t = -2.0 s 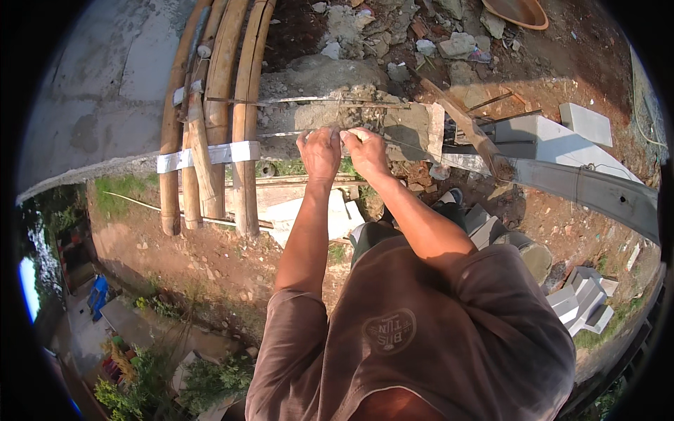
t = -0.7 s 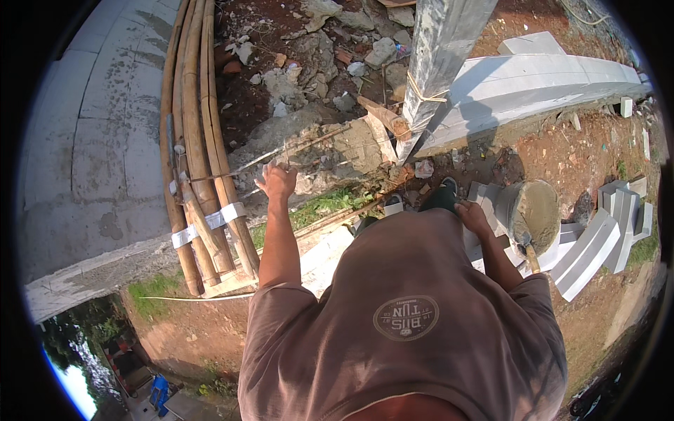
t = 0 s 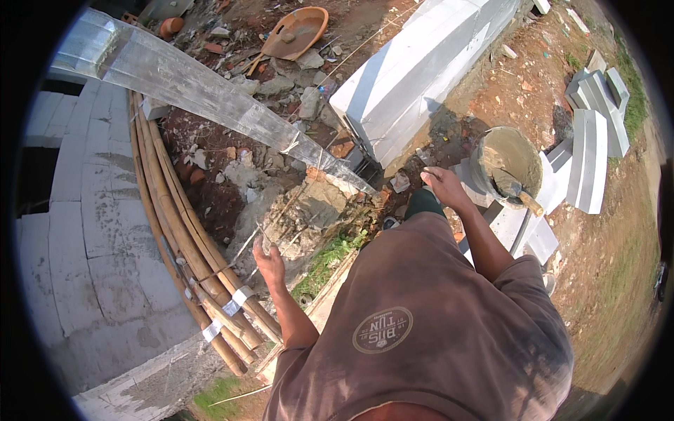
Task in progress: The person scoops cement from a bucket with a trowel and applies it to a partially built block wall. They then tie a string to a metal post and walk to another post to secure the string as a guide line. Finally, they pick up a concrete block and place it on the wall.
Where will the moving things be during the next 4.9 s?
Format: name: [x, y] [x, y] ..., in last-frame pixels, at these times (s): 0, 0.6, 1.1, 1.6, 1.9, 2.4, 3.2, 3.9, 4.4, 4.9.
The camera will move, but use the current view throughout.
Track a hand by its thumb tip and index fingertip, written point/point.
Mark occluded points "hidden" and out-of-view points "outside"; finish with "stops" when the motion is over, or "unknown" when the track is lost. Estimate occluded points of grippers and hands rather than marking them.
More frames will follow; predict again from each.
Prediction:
left hand: [272, 246]/[259, 237] [273, 234]/[269, 223] [371, 230]/[365, 222] [393, 206]/[386, 201] [367, 237]/[361, 236] [304, 208]/[300, 200] [453, 175]/[456, 170] [470, 221]/[466, 220] [533, 267]/[528, 263] [527, 298]/[525, 292]
right hand: [425, 176]/[426, 170] [452, 202]/[452, 206] [464, 217]/[463, 221] [489, 244]/[487, 244] [499, 245]/[496, 244] [512, 253]/[510, 255] [470, 324]/[469, 323] [479, 358]/[473, 360] [504, 391]/[499, 392] [509, 403]/[505, 401]

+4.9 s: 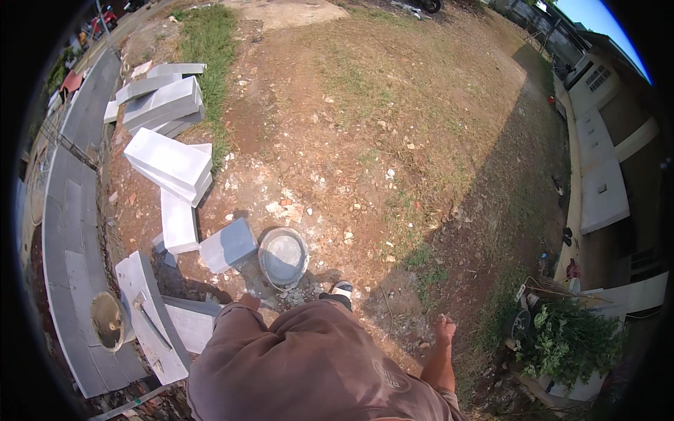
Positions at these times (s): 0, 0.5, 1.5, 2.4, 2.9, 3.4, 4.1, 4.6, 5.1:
left hand: [264, 300]/[258, 300] [361, 169]/[356, 168] [244, 92]/[242, 99] [256, 90]/[257, 95] [177, 56]/[177, 60] [203, 58]/[204, 61] [144, 44]/[145, 47] [139, 39]/[139, 42] [140, 44]/[140, 45]
right hand: [441, 319]/[439, 321] [450, 268]/[450, 272] [378, 102]/[381, 105] [251, 24]/[254, 26] [272, 33]/[274, 34] [196, 20]/[198, 21] [206, 21]/[206, 22] [167, 21]/[168, 22] [141, 26]/[142, 27]

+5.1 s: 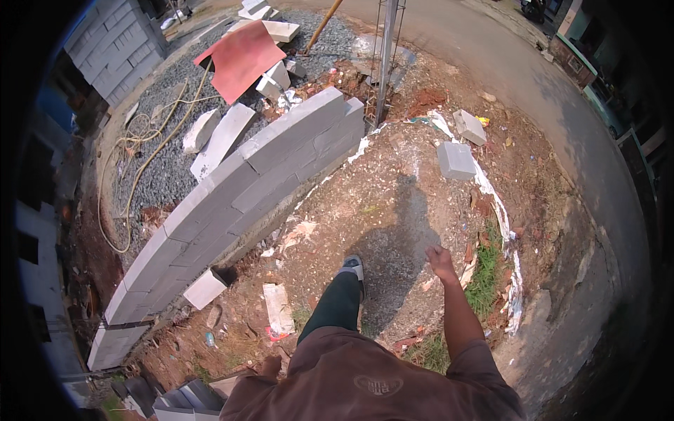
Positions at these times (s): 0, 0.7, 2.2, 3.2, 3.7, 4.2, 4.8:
left hand: [279, 360]/[278, 359] [304, 190]/[299, 199] [362, 114]/[363, 120] [371, 75]/[370, 76] [369, 80]/[366, 82] [372, 74]/[369, 78] [373, 73]/[370, 74]
right hand: [426, 250]/[425, 252] [492, 228]/[492, 231] [399, 73]/[399, 78] [382, 81]/[380, 85] stops

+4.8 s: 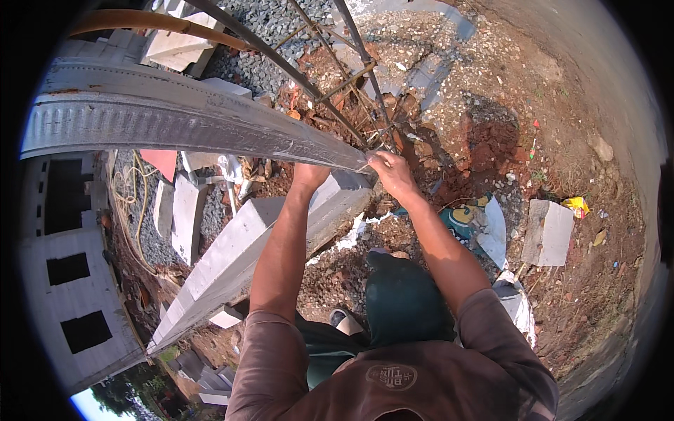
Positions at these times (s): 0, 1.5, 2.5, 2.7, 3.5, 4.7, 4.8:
thin yellow guide string: [361, 167] [288, 157] [306, 132] [306, 129] [274, 164] [260, 172] [258, 173]
left hand: [340, 146]/[335, 145] [254, 208]/[235, 210] [227, 219]/[234, 202] unknown
right hand: [371, 159]/[373, 156] [380, 90]/[387, 80] [394, 71]/[398, 63] [397, 65]/[399, 58] [389, 80]/[391, 73] [401, 111]/[405, 108] [397, 134]/[402, 138]

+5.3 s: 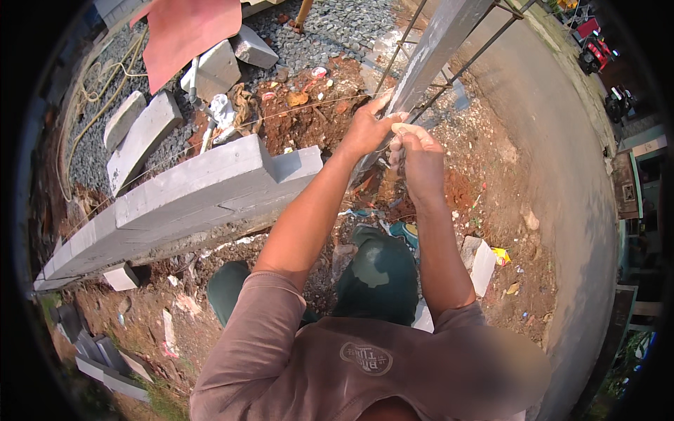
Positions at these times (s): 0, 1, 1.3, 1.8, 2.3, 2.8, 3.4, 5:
thin yellow guide string: [316, 103] [304, 111] [330, 105] [356, 112] [352, 116] [353, 117] [347, 106] [300, 150]
left hand: [402, 118]/[398, 100] [352, 128]/[359, 128] [331, 75]/[328, 85] [388, 47]/[385, 41] [401, 60]/[402, 56] [397, 61]/[396, 59] [387, 66]/[383, 56] outside
right hand: [403, 132]/[394, 129] [382, 97]/[376, 90] [382, 92]/[375, 90] [440, 102]/[429, 98] [429, 80]/[422, 70] [406, 83]/[405, 77] [412, 78]/[405, 78] [487, 352]/[488, 346]

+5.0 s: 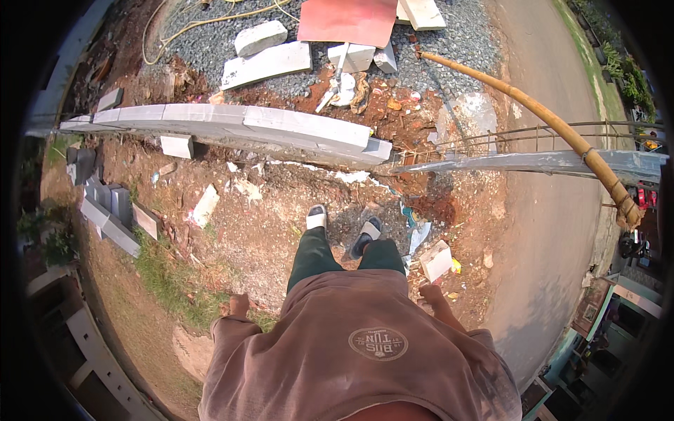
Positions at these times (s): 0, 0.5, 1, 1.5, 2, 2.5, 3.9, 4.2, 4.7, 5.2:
left hand: [242, 291]/[240, 290] [234, 242]/[233, 239] [319, 347]/[319, 350] [262, 324]/[263, 322] [259, 342]/[265, 342] [252, 327]/[259, 328] [147, 257]/[151, 257] [152, 232]/[155, 233] [87, 209]/[88, 209] [112, 205]/[114, 206]
right hand: [414, 293]/[416, 291] [414, 194]/[412, 196] [417, 226]/[417, 228] [366, 192]/[369, 193] [320, 202]/[323, 203] [254, 169]/[258, 171] [171, 123]/[177, 119] [118, 168]/[123, 165] [114, 144]/[118, 143] [86, 114]/[85, 106]

